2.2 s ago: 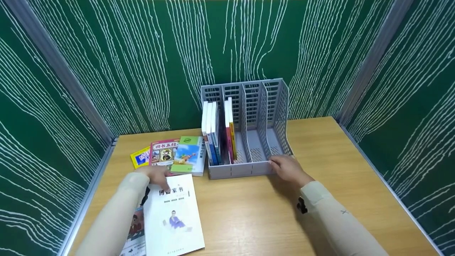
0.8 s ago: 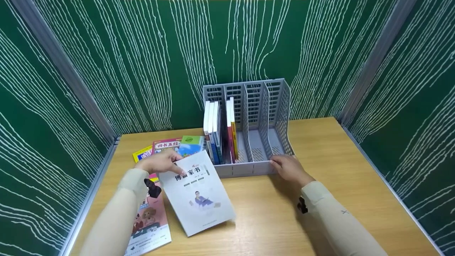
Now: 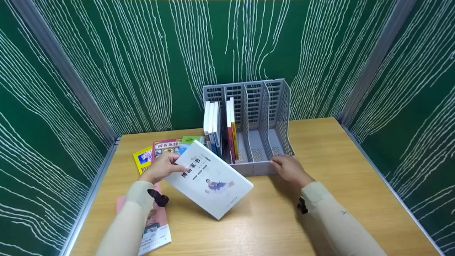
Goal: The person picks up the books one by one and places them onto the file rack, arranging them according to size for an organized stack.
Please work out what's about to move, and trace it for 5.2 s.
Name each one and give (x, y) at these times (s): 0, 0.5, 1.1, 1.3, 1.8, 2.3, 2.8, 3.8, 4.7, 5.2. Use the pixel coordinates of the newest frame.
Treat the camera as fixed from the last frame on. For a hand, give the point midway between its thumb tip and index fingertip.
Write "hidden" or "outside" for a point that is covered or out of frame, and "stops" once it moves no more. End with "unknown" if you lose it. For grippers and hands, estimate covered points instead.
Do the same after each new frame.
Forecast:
white book with purple figure: (208, 178) (210, 172) (217, 168) (222, 166) (235, 156) (236, 146) (249, 152) (258, 146) (269, 119) (268, 112)
left hand: (201, 164) (199, 161) (203, 161) (206, 161) (220, 154) (223, 148) (233, 151) (228, 148) (232, 166) (230, 166)
right hand: (280, 162) (279, 161) (283, 151) (286, 140) (266, 148) (248, 166) (251, 162) (269, 149) (282, 124) (280, 115)

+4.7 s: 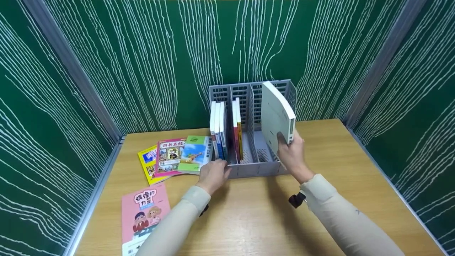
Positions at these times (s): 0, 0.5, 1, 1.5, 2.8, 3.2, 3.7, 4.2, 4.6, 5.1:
white book with purple figure: (276, 119) (275, 113) (270, 113) (264, 117) (258, 124) stops
left hand: (237, 167) (235, 166) (236, 167) (236, 167) (236, 167) (235, 168) (231, 163) (207, 168) (191, 171) (173, 174)
right hand: (288, 125) (287, 116) (282, 115) (274, 121) (265, 133) (270, 135) (278, 139) (283, 147) (280, 155) (279, 163)

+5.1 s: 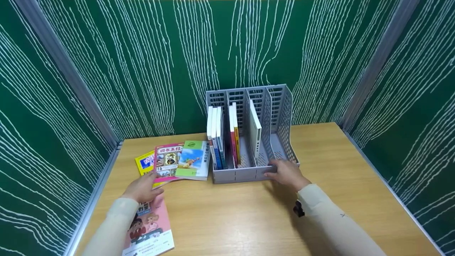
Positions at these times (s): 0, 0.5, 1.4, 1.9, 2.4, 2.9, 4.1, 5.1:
pink book with two cartoon children: (146, 223) (146, 223) (149, 224) (156, 225) (160, 215) (162, 208) (199, 177) (210, 169)
left hand: (171, 180) (160, 193) (156, 205) (161, 206) (169, 191) (172, 179) (193, 162) (197, 158)

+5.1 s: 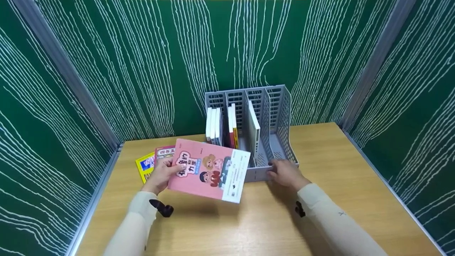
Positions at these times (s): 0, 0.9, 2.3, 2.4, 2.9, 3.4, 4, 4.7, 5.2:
pink book with two cartoon children: (209, 170) (227, 160) (255, 149) (257, 146) (258, 122) (272, 111) (270, 114) (263, 122) (262, 125)
left hand: (197, 159) (214, 156) (226, 147) (228, 150) (237, 165) (237, 170) (232, 173) stops
right hand: (278, 165) (255, 150) (258, 154) (262, 149) (279, 129) (282, 125) (277, 124) (273, 131) (267, 136)

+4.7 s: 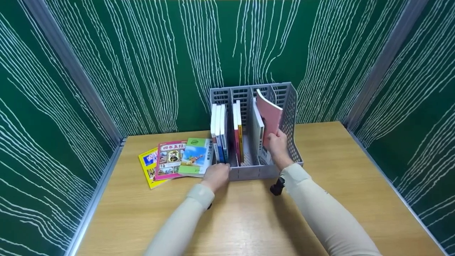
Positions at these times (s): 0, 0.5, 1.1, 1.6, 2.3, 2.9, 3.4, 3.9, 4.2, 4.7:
left hand: (236, 169) (237, 169) (236, 169) (236, 169) (233, 166) (204, 161) (197, 166) stops
right hand: (278, 129) (272, 134) (271, 137) (272, 137) (282, 141) (280, 155) (278, 167) stops

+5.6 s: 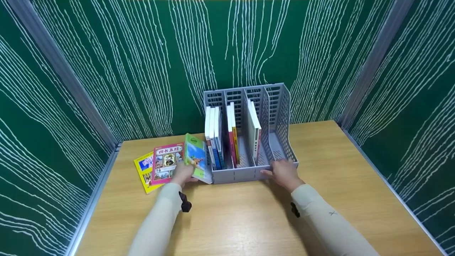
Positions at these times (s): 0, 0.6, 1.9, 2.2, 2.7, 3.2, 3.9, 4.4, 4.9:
green book with blue sky picture: (197, 159) (193, 142) (224, 120) (239, 128) (248, 134) (260, 128) (293, 118) (301, 119) (292, 122)
left hand: (202, 164) (197, 152) (213, 138) (226, 141) (236, 145) (234, 143) (233, 159) (234, 169) (232, 171)
right hand: (276, 171) (276, 169) (264, 135) (260, 134) (269, 132) (285, 128) (317, 120) (318, 123) (304, 126)

